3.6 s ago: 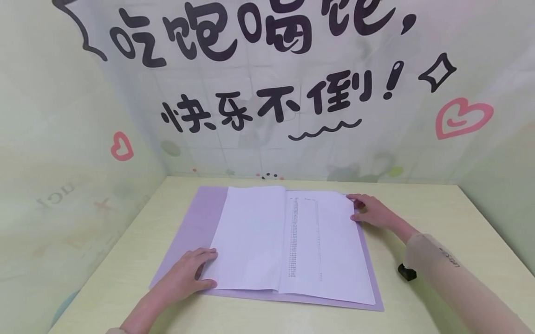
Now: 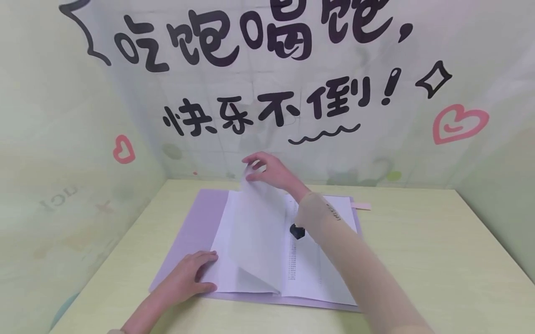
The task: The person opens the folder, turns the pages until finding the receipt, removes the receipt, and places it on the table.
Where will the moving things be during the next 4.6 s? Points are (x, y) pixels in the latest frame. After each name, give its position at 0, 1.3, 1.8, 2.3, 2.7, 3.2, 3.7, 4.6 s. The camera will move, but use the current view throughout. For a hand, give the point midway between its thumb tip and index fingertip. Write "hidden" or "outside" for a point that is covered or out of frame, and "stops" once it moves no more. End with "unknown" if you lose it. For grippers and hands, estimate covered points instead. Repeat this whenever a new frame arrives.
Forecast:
white page with printed chart: (257, 234) (243, 244) (244, 244) (247, 244) stops
right hand: (238, 169) (225, 208) (225, 213) (227, 216) (227, 216) (231, 215) (248, 201) (321, 195)

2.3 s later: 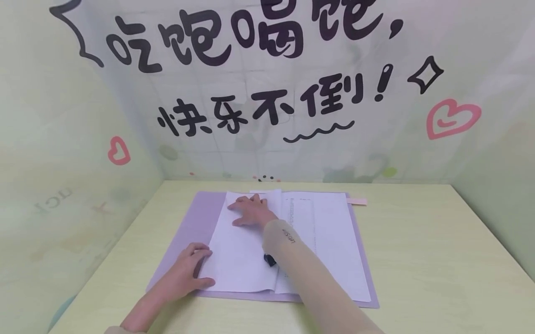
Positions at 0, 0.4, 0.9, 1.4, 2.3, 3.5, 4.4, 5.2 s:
white page with printed chart: (322, 241) (322, 241) (322, 241) (322, 241) (322, 241) (322, 241) (314, 241) (310, 240)
right hand: (223, 215) (224, 215) (227, 215) (244, 199) (317, 192) (335, 204) stops

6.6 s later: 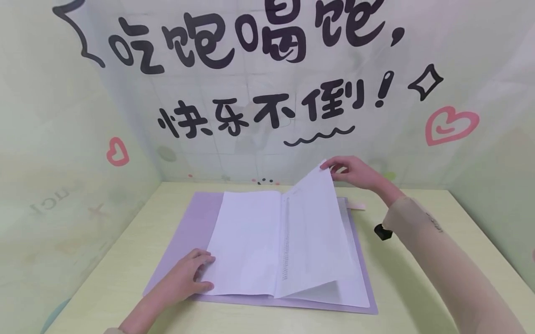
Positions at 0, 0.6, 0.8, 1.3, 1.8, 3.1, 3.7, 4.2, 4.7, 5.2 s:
white page with printed chart: (310, 234) (290, 231) (280, 231) (262, 233) (246, 238) (241, 246) stops
right hand: (318, 173) (285, 160) (272, 161) (248, 166) (233, 177) (226, 210) (225, 213) (228, 218) stops

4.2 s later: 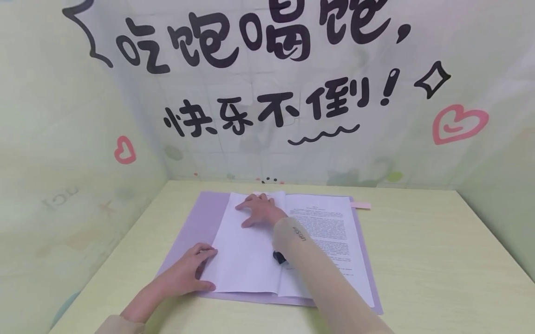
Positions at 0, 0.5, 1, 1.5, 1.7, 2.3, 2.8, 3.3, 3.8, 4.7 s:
right hand: (232, 217) (232, 217) (234, 218) (241, 203) (256, 188) (316, 173) (334, 189) (338, 202) (338, 208) (338, 209)

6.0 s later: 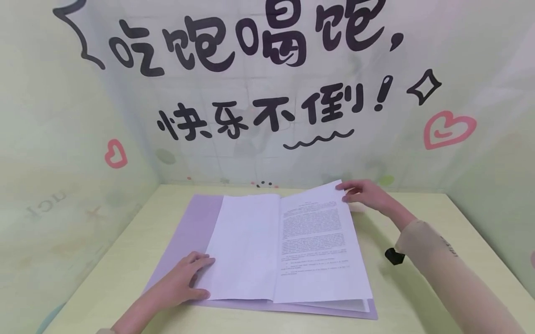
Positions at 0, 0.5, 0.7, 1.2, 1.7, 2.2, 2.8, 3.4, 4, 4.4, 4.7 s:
white page with printed text: (319, 244) (311, 238) (307, 237) (293, 234) (274, 236) (254, 240) (238, 245) (238, 249) stops
left hand: (206, 277) (206, 277) (207, 277) (205, 276) (206, 276) (204, 276) (205, 277) (201, 267) (205, 274) stops
right hand: (331, 194) (321, 175) (314, 172) (286, 162) (258, 162) (235, 174) (225, 195) (226, 208) (225, 209) (225, 214) (227, 218)

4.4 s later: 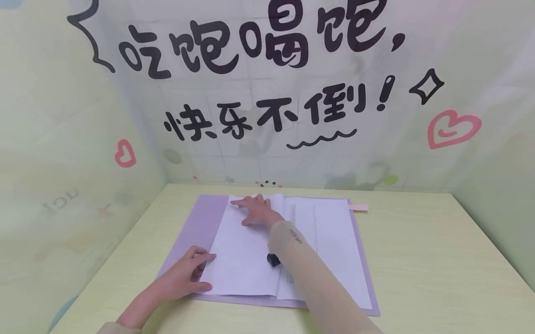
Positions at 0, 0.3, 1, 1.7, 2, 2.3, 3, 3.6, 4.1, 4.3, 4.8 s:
white page with printed chart: (326, 245) (326, 245) (326, 245) (326, 245) (326, 245) (326, 245) (326, 245) (326, 245) (326, 245) (317, 248) (313, 249)
right hand: (230, 213) (231, 217) (231, 218) (234, 214) (241, 200) (263, 190) (319, 194) (336, 207) (337, 214) stops

